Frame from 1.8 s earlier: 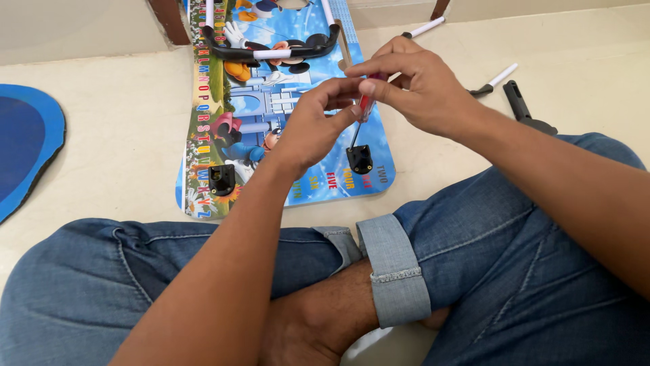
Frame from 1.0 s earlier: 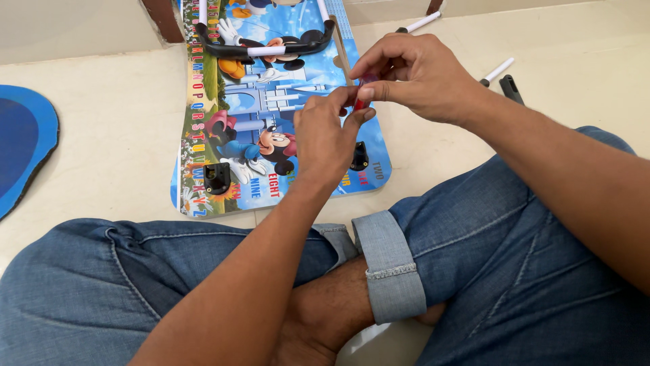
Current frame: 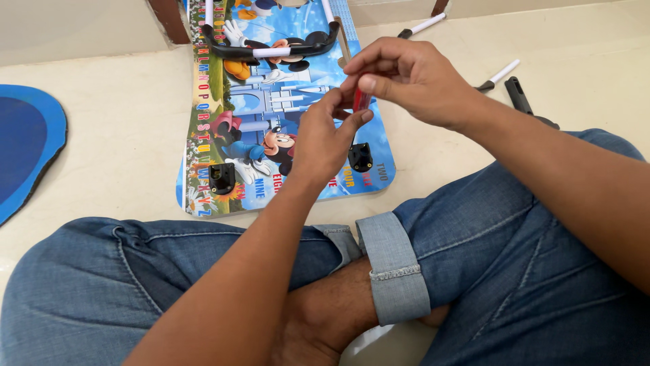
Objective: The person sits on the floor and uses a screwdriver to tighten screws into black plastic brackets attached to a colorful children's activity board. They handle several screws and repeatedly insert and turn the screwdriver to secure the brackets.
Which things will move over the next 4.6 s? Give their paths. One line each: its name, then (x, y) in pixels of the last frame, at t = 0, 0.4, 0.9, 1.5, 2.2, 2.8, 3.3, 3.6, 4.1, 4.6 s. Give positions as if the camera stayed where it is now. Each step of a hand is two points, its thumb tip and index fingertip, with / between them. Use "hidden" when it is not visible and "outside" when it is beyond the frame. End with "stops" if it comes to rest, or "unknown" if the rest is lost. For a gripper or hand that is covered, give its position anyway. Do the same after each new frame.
left hand: (371, 113)/(359, 94) (371, 121)/(359, 106) (363, 159)/(358, 138) (363, 157)/(356, 143) (380, 110)/(362, 93) (373, 114)/(358, 92) (376, 122)/(359, 106) (366, 121)/(358, 110) (368, 123)/(357, 112) (365, 126)/(347, 120)
right hand: (364, 84)/(351, 75) (360, 90)/(353, 80) (367, 86)/(355, 81) (376, 87)/(369, 73) (370, 92)/(365, 83) (367, 92)/(358, 73) (360, 99)/(360, 84) (364, 88)/(352, 72) (364, 87)/(356, 70) (365, 85)/(362, 67)

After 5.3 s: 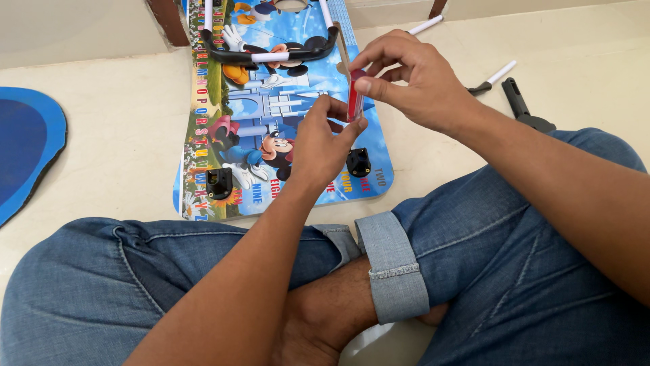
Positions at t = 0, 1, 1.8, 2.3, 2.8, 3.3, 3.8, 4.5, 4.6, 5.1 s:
left hand: (364, 123)/(346, 118) (366, 124)/(353, 114) (365, 126)/(358, 109) (366, 128)/(351, 117) (358, 120)/(356, 107) (363, 119)/(359, 106) (363, 123)/(357, 106) (367, 124)/(353, 103) (364, 123)/(355, 100) (366, 123)/(353, 113)
right hand: (361, 86)/(356, 67) (363, 87)/(357, 75) (363, 84)/(362, 75) (361, 87)/(362, 69) (370, 71)/(357, 70) (371, 69)/(353, 57) (364, 78)/(357, 64) (363, 81)/(360, 66) (365, 79)/(359, 64) (361, 83)/(355, 73)

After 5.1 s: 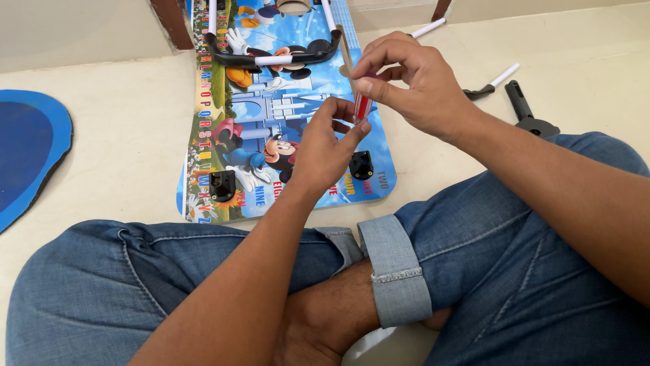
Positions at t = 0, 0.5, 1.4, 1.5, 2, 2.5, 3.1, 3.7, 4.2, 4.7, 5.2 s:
left hand: (368, 125)/(354, 115) (363, 121)/(357, 109) (366, 123)/(355, 113) (367, 123)/(354, 113) (346, 155)/(349, 139) (347, 156)/(348, 150) (350, 153)/(351, 151) (348, 149)/(352, 141) (356, 138)/(355, 134) (350, 149)/(354, 137) (344, 156)/(353, 149)
right hand: (362, 85)/(356, 76) (369, 74)/(357, 62) (360, 89)/(357, 65) (360, 89)/(357, 65) (372, 75)/(354, 61) (366, 83)/(359, 63) (365, 84)/(358, 67) (367, 84)/(359, 68) (374, 77)/(357, 57) (366, 81)/(356, 63) (362, 84)/(355, 70)

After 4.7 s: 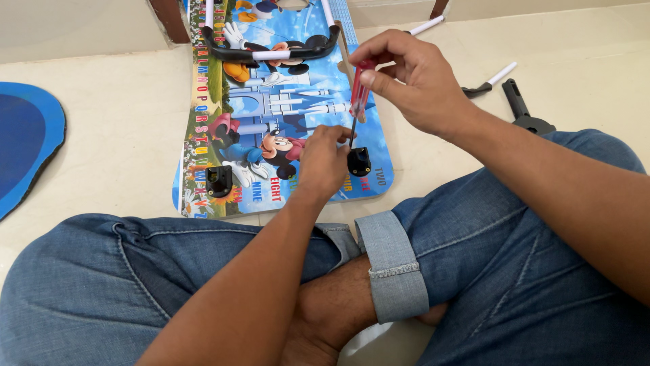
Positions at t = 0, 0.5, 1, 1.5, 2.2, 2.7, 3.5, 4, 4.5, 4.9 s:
red-handled screwdriver: (359, 102) (357, 104) (359, 101) (362, 98) (360, 100) (358, 100) (360, 103) (359, 102) (361, 94) (378, 74)
right hand: (365, 79)/(355, 60) (361, 82)/(354, 67) (368, 68)/(353, 63) (376, 63)/(361, 52) (372, 66)/(360, 58) (371, 66)/(355, 59) (368, 72)/(356, 65) (375, 69)/(356, 66) (369, 80)/(361, 56) (386, 58)/(382, 14)

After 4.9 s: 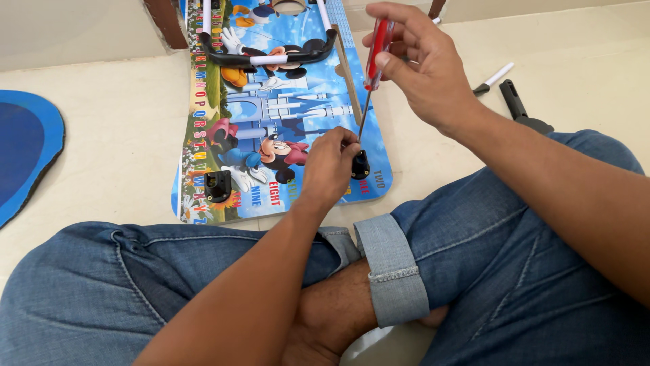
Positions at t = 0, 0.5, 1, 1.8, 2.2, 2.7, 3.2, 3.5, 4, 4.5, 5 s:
red-handled screwdriver: (373, 75) (398, 54) (395, 82) (351, 103) (335, 135) (329, 159) (343, 119) (335, 136) (321, 163) (308, 189) (311, 191)
small metal screw: (359, 145) (386, 145) hidden hidden hidden (319, 56) (360, 93) (359, 99) (358, 95) hidden hidden
left hand: (356, 146)/(353, 143) (382, 145)/(387, 128) (404, 113)/(408, 91) (311, 46)/(321, 40) (287, 52)/(295, 51) (314, 62)/(320, 62) (356, 95)/(358, 105) (358, 99)/(357, 116) (352, 93)/(356, 108) (345, 86)/(351, 111) (334, 105)/(347, 111)
right hand: (380, 60)/(375, 16) (395, 36)/(411, 14) (393, 63)/(379, 60) (350, 115)/(350, 118) (336, 142)/(344, 151) (370, 89)/(358, 92) (366, 85)/(360, 83) (364, 97)/(362, 94) (366, 95)/(361, 96) (375, 93)/(373, 88) (446, 116)/(442, 100)

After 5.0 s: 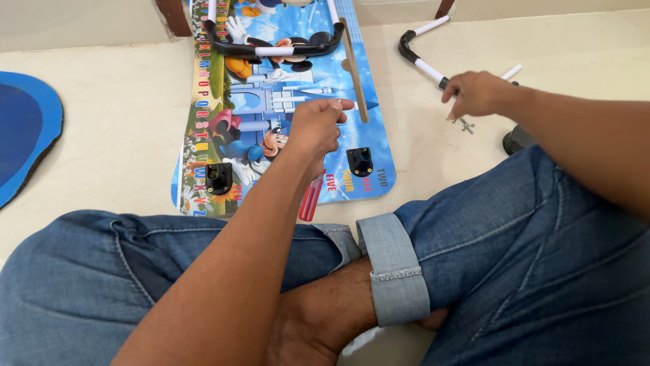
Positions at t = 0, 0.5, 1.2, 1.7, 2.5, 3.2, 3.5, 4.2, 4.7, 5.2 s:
red-handled screwdriver: (314, 188) (335, 170) (338, 163) (340, 153) (383, 124) (378, 129) stops
left hand: (340, 103)/(352, 108) (339, 103)/(340, 106) (314, 94)/(311, 110) (271, 115)/(286, 128) (333, 136)/(338, 151) (376, 146)/(378, 132) (378, 146)/(379, 128) (388, 152)/(359, 136) (378, 152)/(368, 139) (378, 152)/(376, 137)
right hand: (450, 117)/(447, 101) (452, 128)/(450, 116) (426, 114)/(429, 116) (361, 174)/(344, 155) (388, 101)/(392, 98) (373, 131)/(383, 111) (378, 127)/(380, 116) (378, 128)/(371, 108) (382, 119)/(371, 110) (382, 112)/(375, 101)

